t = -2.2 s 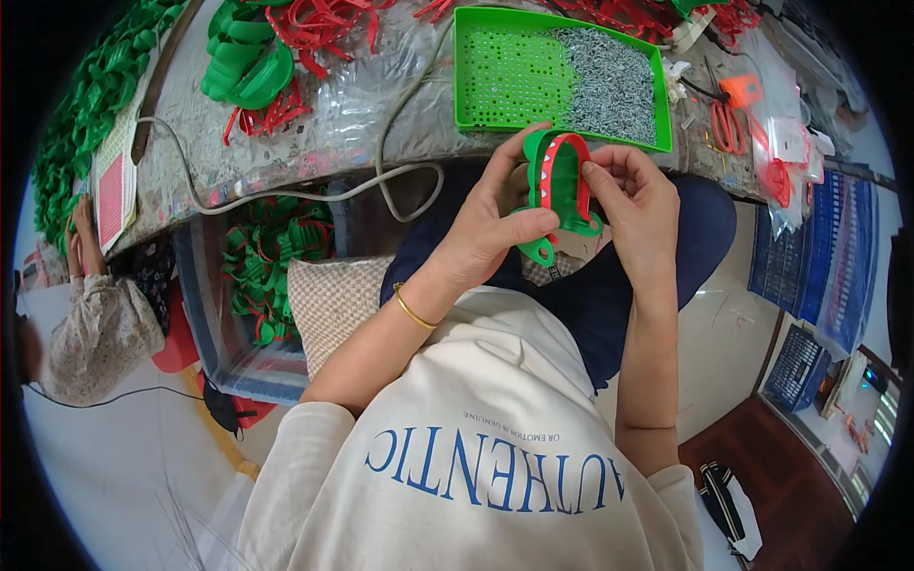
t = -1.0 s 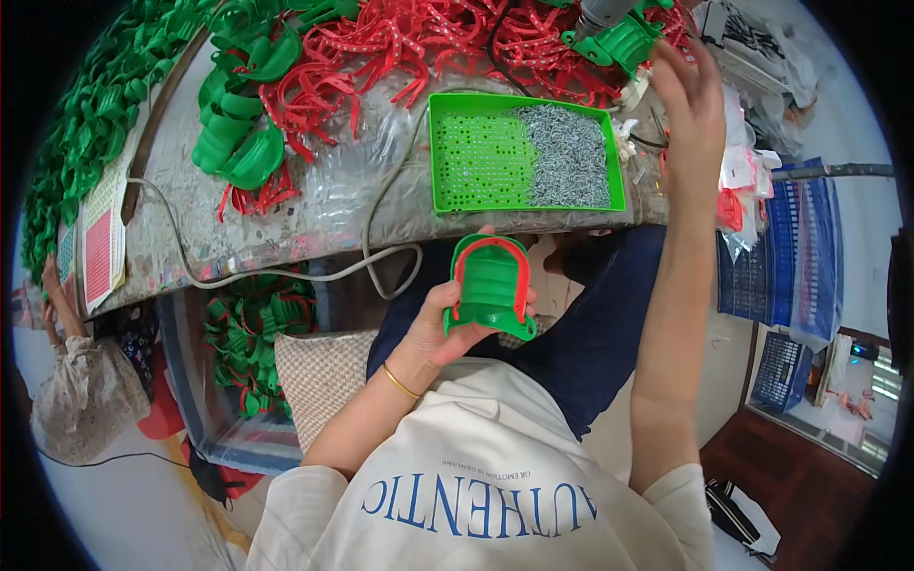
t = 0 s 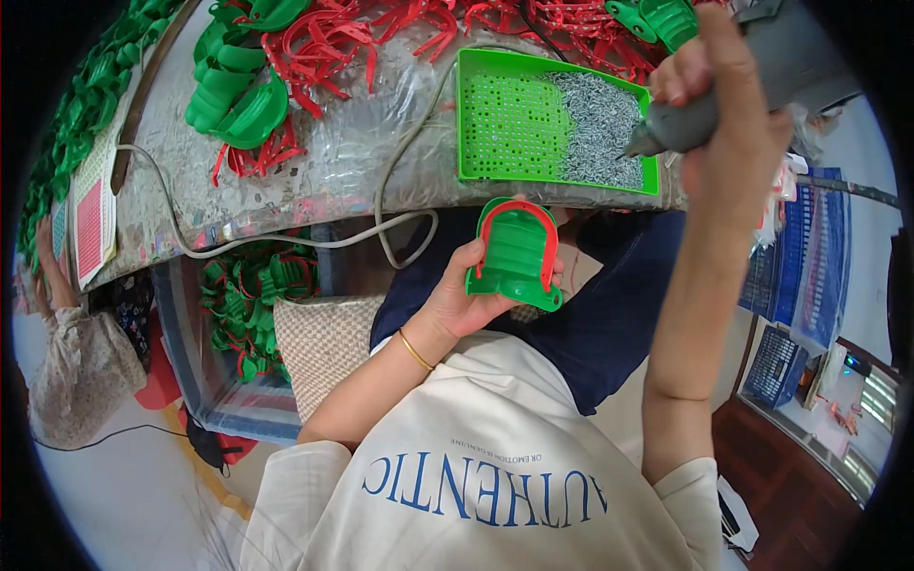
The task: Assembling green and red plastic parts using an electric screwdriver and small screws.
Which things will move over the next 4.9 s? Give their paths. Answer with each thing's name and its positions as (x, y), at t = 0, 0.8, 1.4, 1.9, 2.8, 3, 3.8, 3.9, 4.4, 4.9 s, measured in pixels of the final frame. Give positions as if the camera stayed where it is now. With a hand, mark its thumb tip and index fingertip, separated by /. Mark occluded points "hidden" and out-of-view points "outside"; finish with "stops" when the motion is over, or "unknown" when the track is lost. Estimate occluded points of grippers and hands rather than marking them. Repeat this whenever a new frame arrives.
gray electric screwdriver: (743, 83) (657, 107) (659, 111) (684, 121) (670, 147) (677, 156) (707, 120) (679, 111) (643, 107) (658, 115)
left hand: (477, 236)/(524, 202) (474, 225)/(538, 228) (475, 224)/(541, 227) (477, 223)/(541, 225) (477, 235)/(530, 203) (479, 242)/(531, 201) (467, 229)/(531, 226) (461, 226)/(532, 226) unknown
right hand: (716, 41)/(693, 17) (586, 84)/(599, 74) (595, 86)/(607, 80) (628, 85)/(632, 76) (594, 117)/(598, 98) (610, 122)/(606, 104) (628, 85)/(635, 61) (606, 84)/(612, 68) (575, 87)/(583, 77) (598, 86)/(604, 78)

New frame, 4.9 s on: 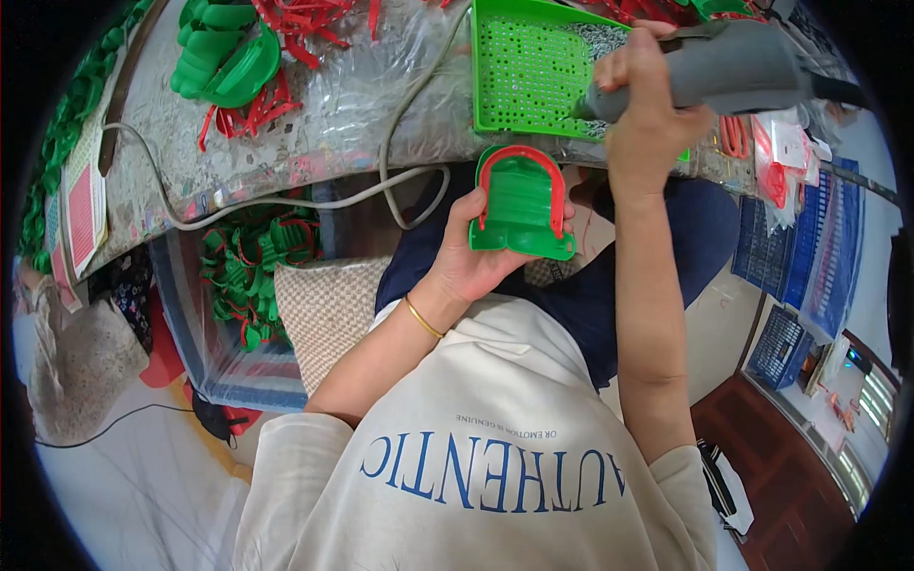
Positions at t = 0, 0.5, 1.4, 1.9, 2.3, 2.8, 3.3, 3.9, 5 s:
gray electric screwdriver: (697, 76) (729, 192) (728, 198) (721, 198) (711, 206) (706, 207) (695, 219) (784, 187) (679, 75)
left hand: (476, 182)/(553, 181) (471, 181)/(545, 175) (477, 210)/(522, 151) (472, 199)/(521, 150) (469, 202)/(518, 147) (470, 199)/(521, 147) (468, 200)/(521, 149) (477, 206)/(523, 163) (443, 179)/(538, 182)
right hand: (634, 37)/(639, 30) (672, 162)/(664, 122) (668, 174)/(657, 129) (663, 173)/(655, 125) (662, 174)/(654, 129) (662, 175)/(655, 131) (659, 189)/(650, 144) (731, 133)/(722, 81) (607, 46)/(616, 36)

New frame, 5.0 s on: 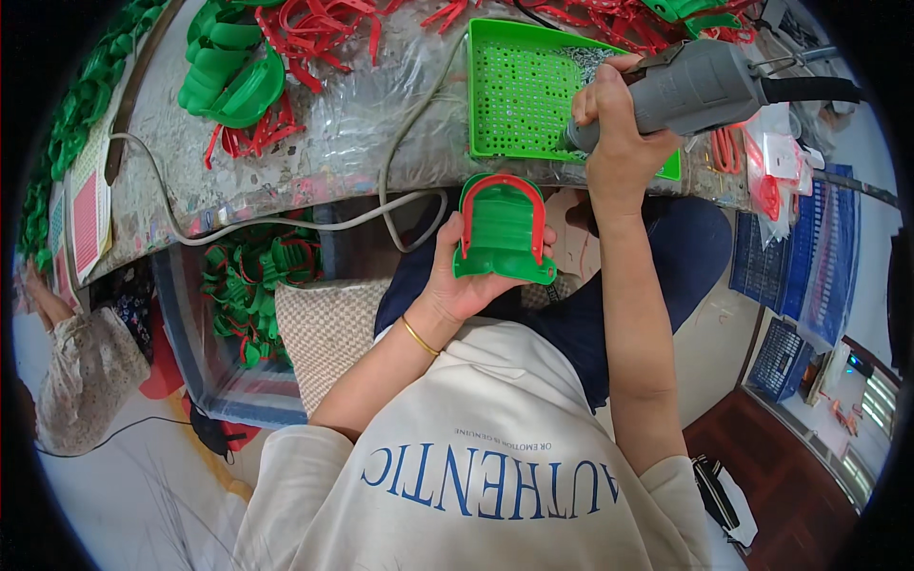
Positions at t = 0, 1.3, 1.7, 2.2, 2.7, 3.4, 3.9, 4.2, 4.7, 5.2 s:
green plastic toy jaw: (503, 231) (524, 254) (518, 256) (494, 233) (250, 290) hidden hidden hidden hidden hidden
red U-shaped teeth strip: (503, 200) (503, 207) (500, 209) (501, 198) (243, 280) hidden hidden hidden hidden hidden
gray electric screwdriver: (668, 96) (647, 242) (616, 276) (639, 290) hidden hidden hidden hidden hidden hidden
green plastic toy jaw: (253, 90) (253, 90) (253, 90) (253, 90) (253, 90) (226, 84) (379, 143) (302, 199) (203, 206) (274, 184)
bunch of red teeth strips: (256, 133) (256, 133) (256, 133) (256, 133) (256, 133) (256, 133) (256, 133) (256, 133) (256, 124) (339, 101)
left hand: (441, 203)/(534, 206) (472, 210)/(542, 204) (476, 211)/(537, 201) (466, 225)/(495, 172) (238, 290)/(253, 278) (232, 125)/(215, 117) (371, 224)/(326, 184) (238, 220)/(303, 157) (164, 233)/(197, 175) (226, 201)/(273, 143)
right hand: (597, 71)/(606, 60) (581, 195)/(566, 141) (571, 214)/(559, 161) (673, 206)/(642, 131) (821, 69)/(794, 36) (624, 174)/(617, 139) (426, 140)/(417, 92) (335, 199)/(323, 152) (276, 123)/(262, 98) (357, 61)/(355, 52)

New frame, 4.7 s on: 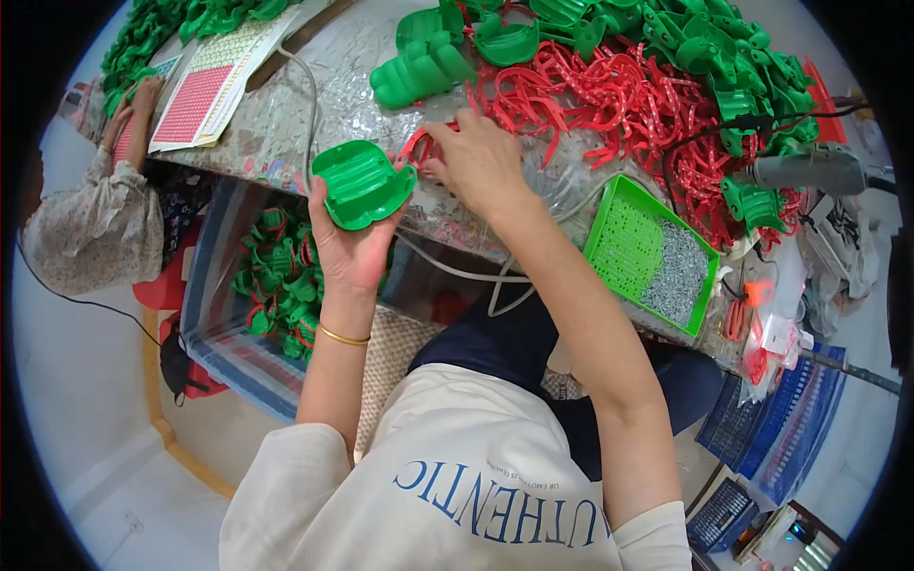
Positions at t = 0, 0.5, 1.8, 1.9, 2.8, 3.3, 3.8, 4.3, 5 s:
green plastic toy jaw: (361, 184) (432, 209) (475, 200) (479, 208) (621, 339) (648, 334) (646, 331) (635, 333) (631, 335)
red U-shaped teeth strip: hidden hidden (611, 140) (616, 152) (636, 317) (671, 328) (654, 317) (650, 316) (644, 316)
bunch of red teeth strips: (426, 146) (507, 178) (510, 155) stops
left hand: (313, 179)/(362, 152) (384, 195)/(443, 175) (427, 179)/(486, 168) (424, 186)/(487, 174) (608, 308)/(629, 307) (644, 338)/(654, 293) (647, 334)/(646, 279) (646, 351)/(643, 285) (639, 346)/(641, 288)
right hand: (443, 157)/(443, 129) (536, 157)/(537, 148) (626, 135)/(633, 128) (629, 144)/(636, 136) (657, 339)/(659, 326) (683, 335)/(679, 328) (666, 322)/(662, 315) (658, 323)/(658, 319) (654, 327)/(656, 323)

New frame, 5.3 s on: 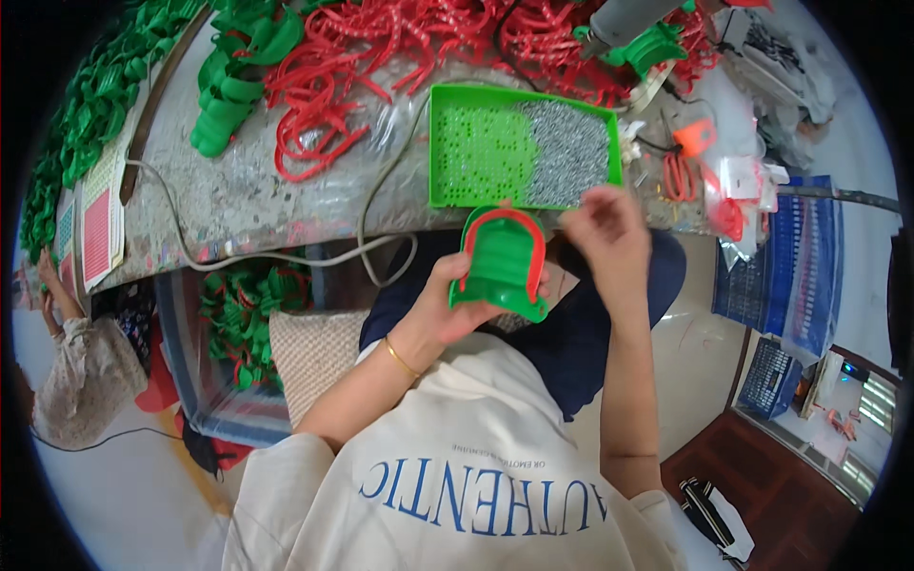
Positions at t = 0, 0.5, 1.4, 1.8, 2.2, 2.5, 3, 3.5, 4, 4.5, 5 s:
gray electric screwdriver: (626, 19) (685, 19) (618, 117) (610, 119) (611, 121) (639, 133) (632, 165) (637, 194) (633, 132) (602, 126) (600, 127)
green plastic toy jaw: (500, 266) (503, 274) (494, 268) (490, 265) (488, 263) (487, 264) (488, 268) (485, 271) (480, 268) stops
red U-shaped teeth strip: (504, 234) (510, 246) (497, 240) (492, 237) (490, 235) (489, 234) (491, 239) (489, 239) (483, 239) (483, 235) (479, 233)
right hand: (572, 218)/(584, 201) (659, 10)/outside (540, 109)/(548, 97) (533, 113)/(543, 98) (531, 112)/(542, 99) (560, 107)/(568, 89) (533, 151)/(541, 129) (535, 169)/(545, 141) (550, 124)/(558, 100) (522, 120)/(532, 104) (520, 121)/(529, 106)

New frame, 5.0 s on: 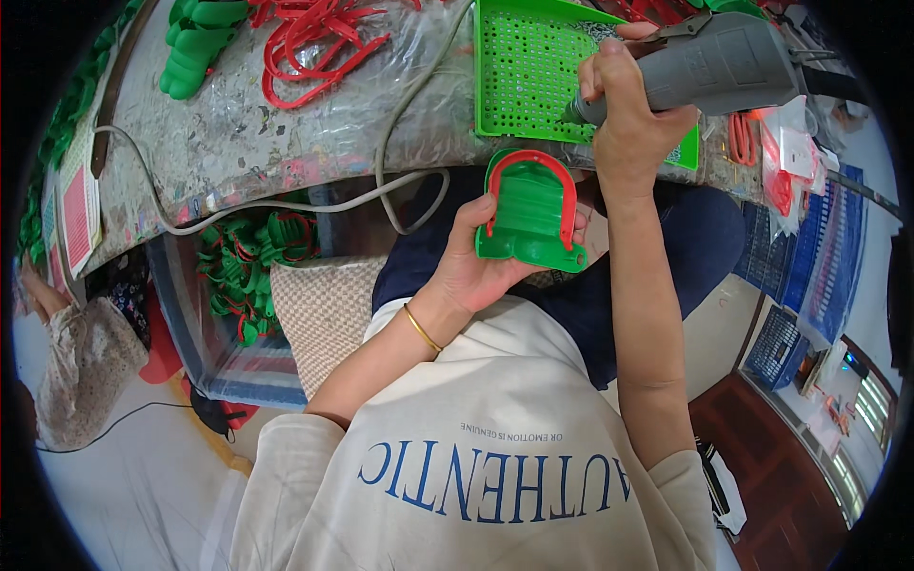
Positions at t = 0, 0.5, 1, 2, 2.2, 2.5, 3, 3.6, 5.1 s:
gray electric screwdriver: (688, 71) (766, 180) (757, 236) (777, 119) (715, 66) (686, 55) (688, 58) (701, 192) (749, 203)
green plastic toy jaw: (530, 211) (529, 212) (534, 221) (534, 230) (525, 223) (522, 218) (516, 216) (524, 228) (480, 248)
red U-shaped teeth strip: (533, 176) (532, 175) (539, 185) (535, 194) (528, 187) (524, 183) (519, 180) (505, 177) (495, 203)
left hand: (490, 187)/(565, 188) (487, 187)/(563, 188) (488, 196)/(556, 186) (488, 214)/(543, 174) (471, 206)/(536, 162) (464, 189)/(538, 170) (464, 186)/(549, 191) (476, 182)/(547, 172) (452, 217)/(500, 184)
right hand: (605, 44)/(616, 29) (704, 123)/(705, 88) (676, 201)/(686, 156) (681, 67)/(695, 33) (626, 38)/(637, 19) (602, 32)/(613, 16) (601, 32)/(610, 19) (575, 161)/(582, 103) (765, 168)/(745, 83)

